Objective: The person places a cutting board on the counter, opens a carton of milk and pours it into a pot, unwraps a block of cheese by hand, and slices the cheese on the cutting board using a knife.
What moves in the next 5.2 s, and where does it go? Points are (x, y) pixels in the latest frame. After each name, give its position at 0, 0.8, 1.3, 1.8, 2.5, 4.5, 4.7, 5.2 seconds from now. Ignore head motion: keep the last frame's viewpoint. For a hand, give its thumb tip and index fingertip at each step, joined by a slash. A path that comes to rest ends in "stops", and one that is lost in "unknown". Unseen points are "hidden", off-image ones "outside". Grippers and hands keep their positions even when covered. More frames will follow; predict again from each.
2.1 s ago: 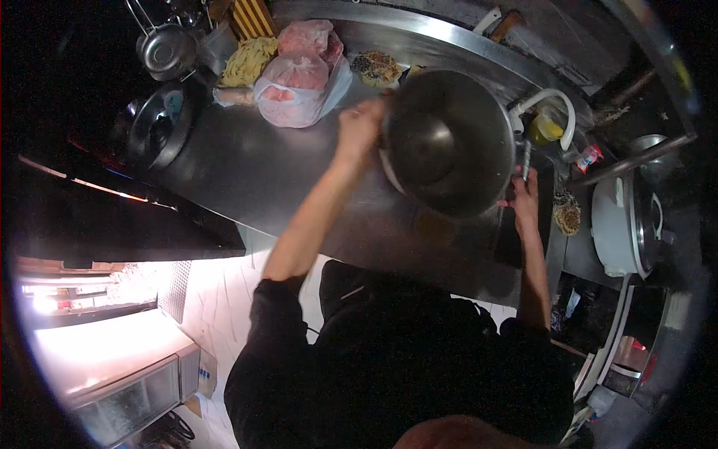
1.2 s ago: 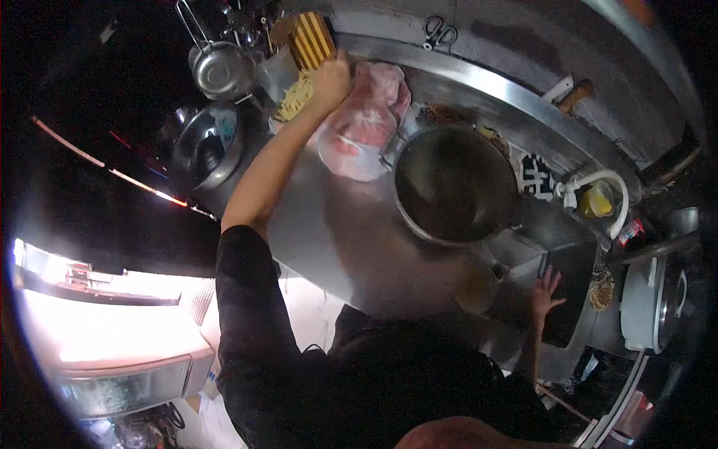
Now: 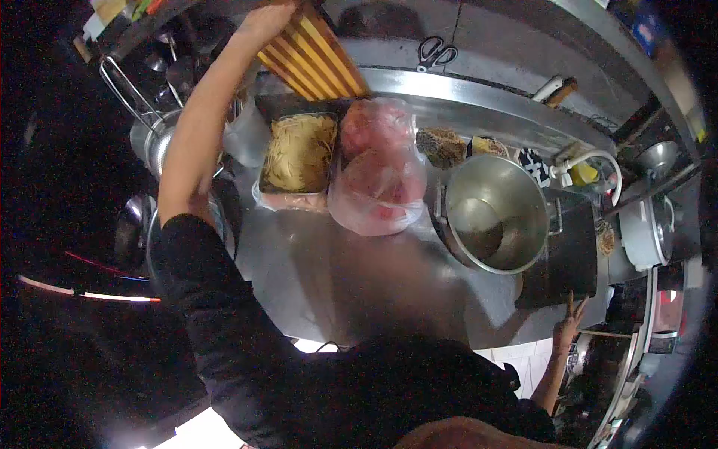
striped wooden cutting board: (313, 58) (309, 263) (343, 340) (335, 302) (337, 295) stops
white-handled kitchen knife: (544, 92) (544, 92) (532, 109) (559, 77) (511, 310) (366, 293) stops
yellow and red milk carton: hidden hidden hidden hidden hidden hidden (562, 347) (479, 320)
left hand: (283, 11)/(292, 2) (163, 299)/(143, 266) (289, 381)/(291, 378) (297, 351)/(299, 347) (378, 319)/(350, 310) unknown
right hand: (566, 318)/(574, 293) (588, 167)/(596, 155) (538, 82)/(545, 82) (586, 56)/(579, 46) (541, 334)/(533, 324) unknown

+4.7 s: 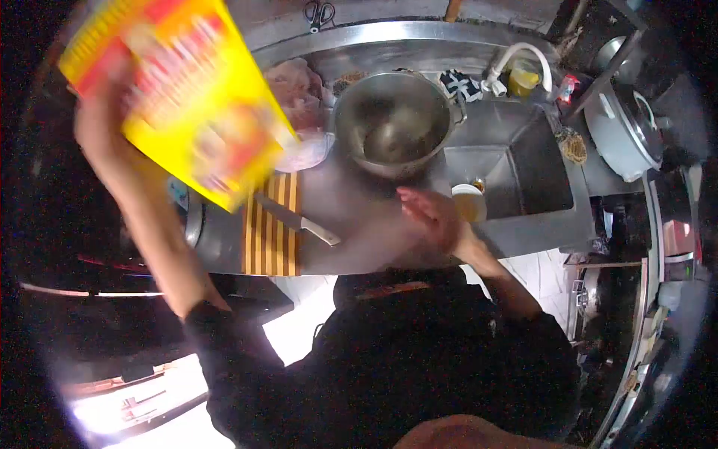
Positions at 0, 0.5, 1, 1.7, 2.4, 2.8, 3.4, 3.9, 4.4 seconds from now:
yellow and red milk carton: (185, 95) (370, 211) (357, 218) (363, 221) (359, 223) (363, 225) (366, 226) (365, 233) (375, 241)
small white carton cap: hidden (377, 190) (364, 197) (367, 203) (364, 207) (367, 206) (372, 204) hidden hidden
left hand: (129, 72)/(126, 52) (375, 232)/(353, 206) (371, 241)/(346, 202) (371, 241)/(350, 207) (369, 242)/(351, 208) (374, 241)/(356, 212) (366, 225)/(361, 199) (380, 214)/(375, 207) (376, 219)/(376, 208)
right hand: (409, 211)/(404, 190) (391, 205)/(399, 201) (356, 205)/(382, 196) (365, 212)/(372, 198) (369, 216)/(370, 198) (360, 206)/(377, 190) (391, 237)/(381, 191) (367, 246)/(385, 220) (379, 239)/(390, 217)

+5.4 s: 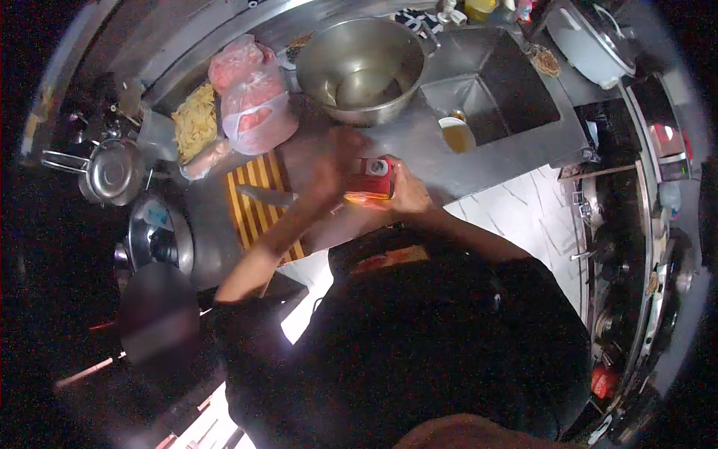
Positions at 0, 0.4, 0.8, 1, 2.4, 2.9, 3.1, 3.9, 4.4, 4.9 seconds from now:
yellow and red milk carton: (370, 183) (362, 182) (359, 176) (355, 165) (356, 80) (375, 62) (355, 28) (364, 30) (366, 35) (365, 36)
left hand: (353, 154)/(355, 143) (331, 196)/(325, 173) (355, 199)/(342, 165) (352, 187)/(331, 156) (326, 92)/(321, 51) (352, 44)/(344, 34) (359, 47)/(346, 21) (359, 20)/(341, 18) (362, 25)/(340, 22) (360, 25)/(340, 26)
right hand: (367, 205)/(385, 158) (367, 210)/(371, 163) (367, 200)/(365, 158) (369, 191)/(363, 150) (395, 59)/(370, 83) (400, 35)/(367, 50) (386, 51)/(384, 26) (366, 45)/(361, 23) (367, 52)/(366, 32) (369, 52)/(369, 37)

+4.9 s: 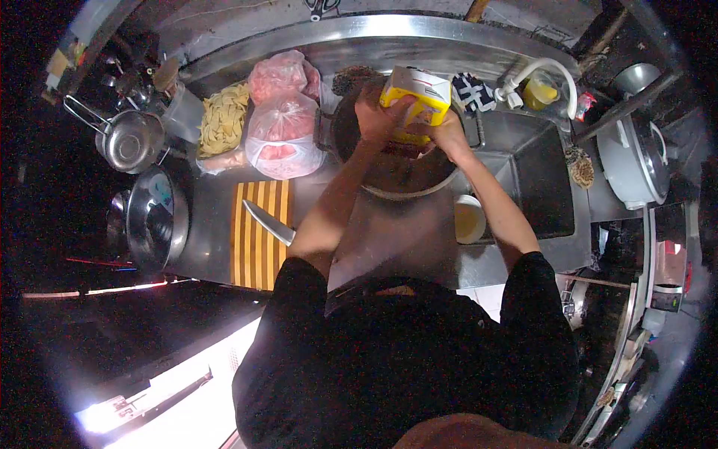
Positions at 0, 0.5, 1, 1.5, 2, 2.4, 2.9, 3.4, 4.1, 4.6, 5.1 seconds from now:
yellow and red milk carton: (414, 109) (414, 111) (415, 109) (408, 113) (413, 109) (413, 105) (412, 104) (406, 100) (425, 92) (430, 92) (405, 90)
left hand: (412, 98)/(392, 88) (408, 97)/(392, 88) (409, 93)/(393, 82) (404, 92)/(391, 78) (407, 76)/(394, 78) (406, 75)/(391, 76) (413, 94)/(393, 81) (407, 100)/(381, 82) (418, 101)/(403, 97) (421, 103)/(405, 105) (396, 89)/(373, 81)
right hand: (412, 126)/(418, 107) (414, 124)/(418, 112) (415, 121)/(419, 110) (418, 107)/(424, 83) (428, 80)/(430, 79) (429, 79)/(432, 82) (437, 70)/(436, 82) (448, 70)/(436, 65) (462, 88)/(442, 78) (460, 84)/(441, 76) (415, 122)/(413, 100)

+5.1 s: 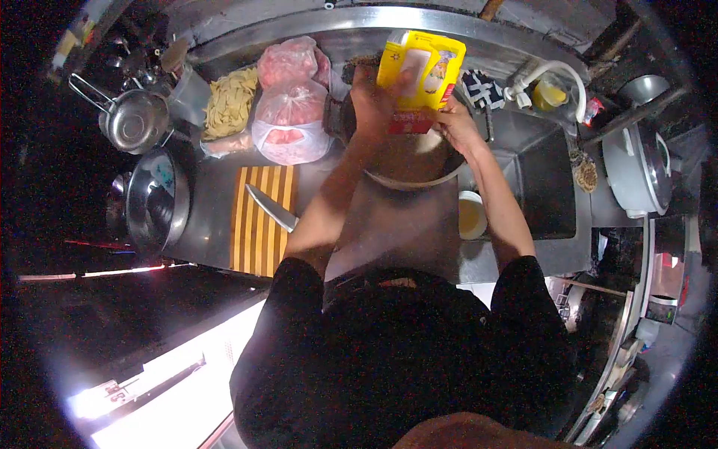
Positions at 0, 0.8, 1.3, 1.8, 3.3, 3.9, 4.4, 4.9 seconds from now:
yellow and red milk carton: (418, 81) (425, 80) (432, 78) (420, 68) (431, 94) (426, 85) (421, 105) (423, 103)
left hand: (410, 79)/(387, 70) (414, 86)/(393, 87) (418, 89)/(397, 85) (407, 77)/(386, 80) (403, 109)/(393, 90) (409, 112)/(396, 100) (411, 99)/(397, 74) (418, 92)/(402, 70)
right hand: (426, 114)/(424, 92) (426, 119)/(423, 103) (426, 111)/(428, 95) (420, 116)/(430, 82) (433, 104)/(437, 91) (449, 69)/(451, 59) (436, 93)/(437, 75) (431, 96)/(436, 68)

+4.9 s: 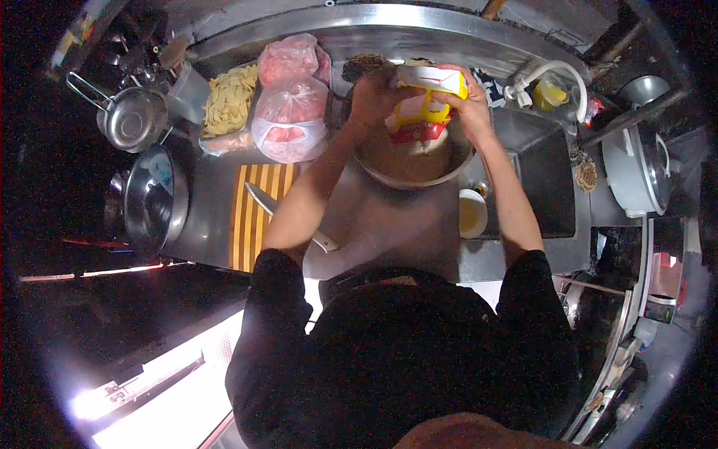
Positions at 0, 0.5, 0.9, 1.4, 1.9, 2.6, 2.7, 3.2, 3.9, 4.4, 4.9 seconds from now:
yellow and red milk carton: (425, 102) (425, 89) (432, 80) (436, 74) (438, 81) (428, 68) (435, 69) (436, 86) (493, 81) (444, 49) (460, 70)
left hand: (421, 91)/(405, 68) (407, 106)/(394, 98) (408, 98)/(391, 90) (408, 101)/(390, 93) (405, 99)/(390, 83) (410, 113)/(394, 81) (410, 112)/(397, 84) (407, 103)/(392, 89) (444, 67)/(452, 46) (373, 107)/(347, 87) (333, 218)/(338, 210)
right hand: (434, 95)/(439, 67) (437, 93)/(442, 66) (433, 107)/(435, 95) (432, 106)/(434, 94) (433, 102)/(444, 88) (434, 100)/(434, 82) (433, 104)/(434, 84) (448, 94)/(449, 83) (453, 84)/(462, 68) (465, 81)/(472, 69) (462, 117)/(470, 106)

